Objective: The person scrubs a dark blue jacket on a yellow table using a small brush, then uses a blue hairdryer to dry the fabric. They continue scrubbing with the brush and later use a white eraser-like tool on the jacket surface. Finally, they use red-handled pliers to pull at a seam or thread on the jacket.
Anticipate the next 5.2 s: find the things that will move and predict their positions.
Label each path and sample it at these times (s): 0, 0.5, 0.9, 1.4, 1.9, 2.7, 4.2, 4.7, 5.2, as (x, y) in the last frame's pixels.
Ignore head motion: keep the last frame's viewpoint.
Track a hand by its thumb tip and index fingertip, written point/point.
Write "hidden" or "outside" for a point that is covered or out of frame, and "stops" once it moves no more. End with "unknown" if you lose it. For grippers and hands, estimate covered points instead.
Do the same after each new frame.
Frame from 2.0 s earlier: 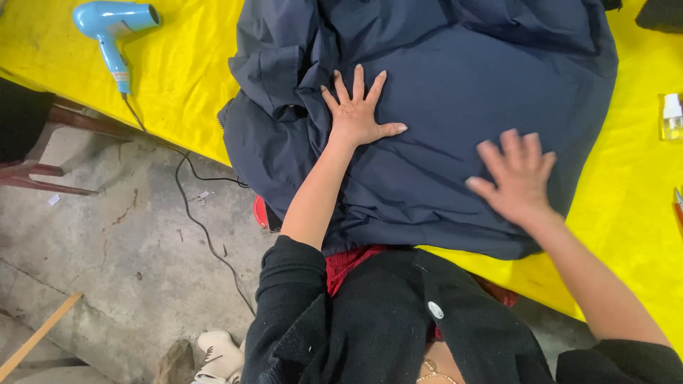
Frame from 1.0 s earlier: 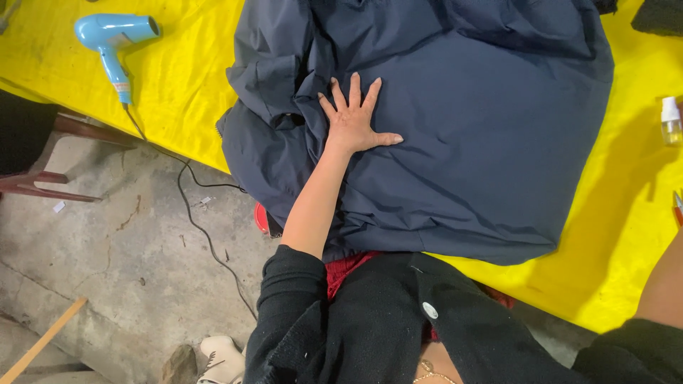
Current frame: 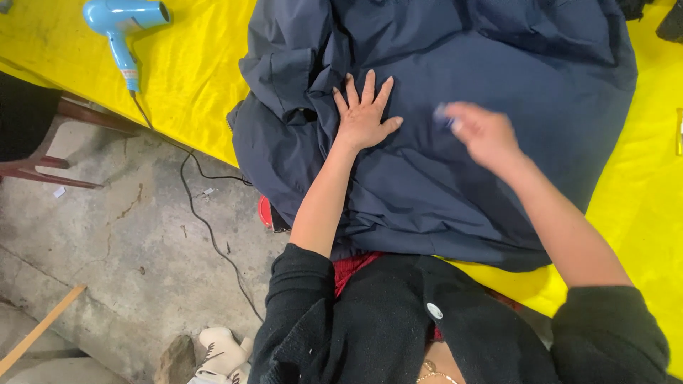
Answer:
small blue-headed brush: (454, 123) (449, 81) (409, 82) (404, 134) (472, 124) (524, 125) (567, 219) (546, 136) (518, 88)
left hand: (399, 122)/(389, 80) (365, 101)/(370, 63) (350, 79)/(348, 61) (372, 84)/(366, 64) (409, 120)/(387, 76) (413, 127)/(396, 78) stops
right hand: (453, 130)/(444, 116) (447, 90)/(438, 75) (412, 87)/(403, 73) (413, 135)/(397, 124) (479, 136)/(463, 123) (516, 141)/(508, 122) (572, 212)/(556, 208) (545, 141)/(543, 129) (506, 97)/(506, 80)

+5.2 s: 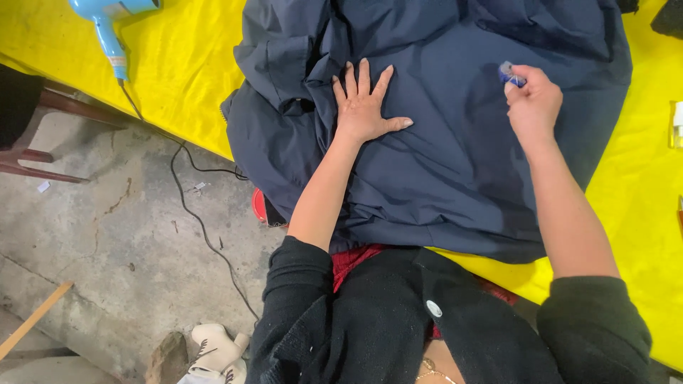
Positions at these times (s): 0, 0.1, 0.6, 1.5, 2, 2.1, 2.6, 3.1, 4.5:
small blue-headed brush: (515, 80) (495, 83) (455, 58) (453, 106) (407, 121) (390, 133) (376, 110) (465, 160) (482, 184)
left hand: (412, 122)/(389, 67) (412, 122)/(389, 67) (409, 125)/(383, 66) (395, 140)/(377, 72) (363, 90)/(367, 64) (358, 79)/(355, 55) (341, 66)/(347, 52) (402, 108)/(384, 69) (407, 114)/(383, 67)
right hand: (503, 89)/(503, 72) (488, 92)/(488, 75) (455, 64)/(452, 49) (450, 117)/(442, 103) (410, 127)/(397, 117) (395, 134)/(380, 128) (379, 115)/(366, 107) (469, 163)/(451, 162) (490, 189)/(473, 186)

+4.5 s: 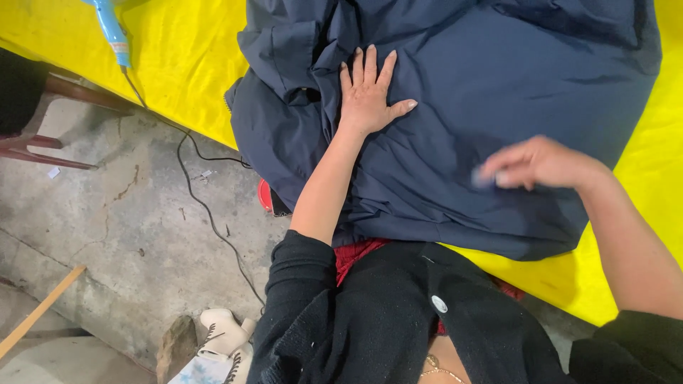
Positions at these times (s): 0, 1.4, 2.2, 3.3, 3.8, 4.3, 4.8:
small blue-headed brush: (493, 176) (479, 78) (529, 118) (524, 57) (542, 89) (628, 106) (552, 139)
right hand: (501, 182)/(483, 178) (470, 91)/(466, 75) (538, 120)/(528, 110) (529, 62)/(526, 44) (552, 87)/(552, 84) (624, 114)/(621, 104) (552, 148)/(545, 132)

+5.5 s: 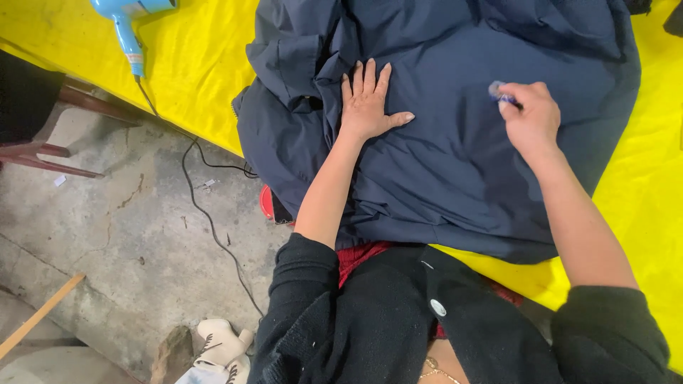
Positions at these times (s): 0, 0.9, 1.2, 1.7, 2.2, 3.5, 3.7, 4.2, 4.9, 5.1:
small blue-headed brush: (508, 98) (459, 112) (483, 144) hidden hidden (440, 126) (460, 122) (491, 150) (483, 114) (444, 131)
left hand: (414, 114)/(387, 64) (403, 98)/(388, 64) (408, 103)/(389, 65) (407, 106)/(387, 67) (411, 109)/(387, 66) (409, 110)/(388, 67) (411, 108)/(387, 65) (414, 114)/(387, 64) (413, 111)/(387, 64) (406, 101)/(387, 64)
right hand: (498, 110)/(493, 93) (459, 119)/(452, 104) (486, 152)/(477, 140) unknown

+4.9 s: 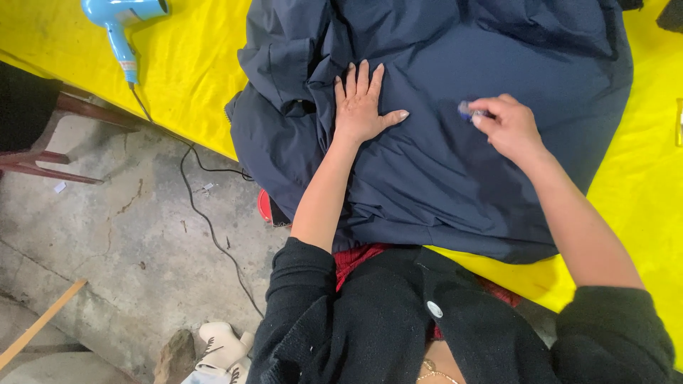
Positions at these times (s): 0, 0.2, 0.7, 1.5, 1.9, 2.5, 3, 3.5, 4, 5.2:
small blue-headed brush: (476, 113) (438, 130) (399, 124) (424, 144) (479, 162) (534, 165) (582, 156) (563, 202) (588, 94) (440, 68)
left hand: (407, 111)/(380, 65) (399, 102)/(379, 65) (376, 87)/(382, 65) (402, 107)/(387, 66) stops
right hand: (473, 123)/(466, 111) (441, 135)/(430, 125) (397, 128)/(386, 121) (424, 149)/(412, 139) (483, 167)/(470, 158) (534, 175)/(525, 161) (586, 165)/(579, 148) (569, 203)/(556, 202) (578, 97)/(579, 91) (443, 76)/(432, 63)

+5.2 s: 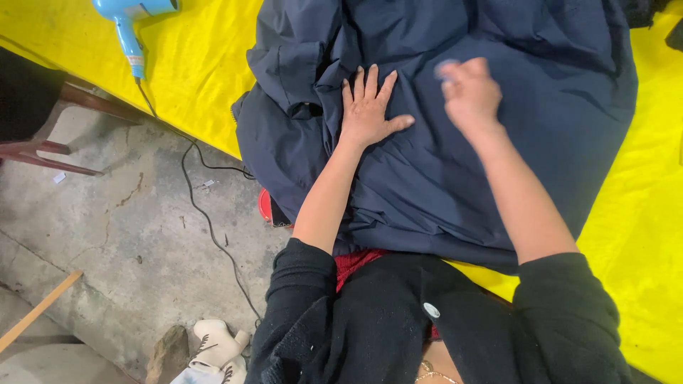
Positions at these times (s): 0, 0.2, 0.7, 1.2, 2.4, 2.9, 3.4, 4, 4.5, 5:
small blue-headed brush: (449, 77) (413, 98) (405, 74) (436, 116) (530, 156) hidden hidden (634, 153) (614, 149) (618, 123)
left hand: (413, 118)/(393, 72) (381, 98)/(380, 68) (363, 72)/(358, 53) (403, 101)/(387, 66) (415, 117)/(390, 68) (416, 118)/(391, 68) (415, 120)/(391, 70) (400, 108)/(392, 102) (374, 103)/(366, 111) (443, 186)/(454, 170)
right hand: (452, 85)/(441, 72) (417, 104)/(402, 93) (408, 77)/(396, 67) (438, 122)/(427, 110) (536, 161)/(526, 150) unknown

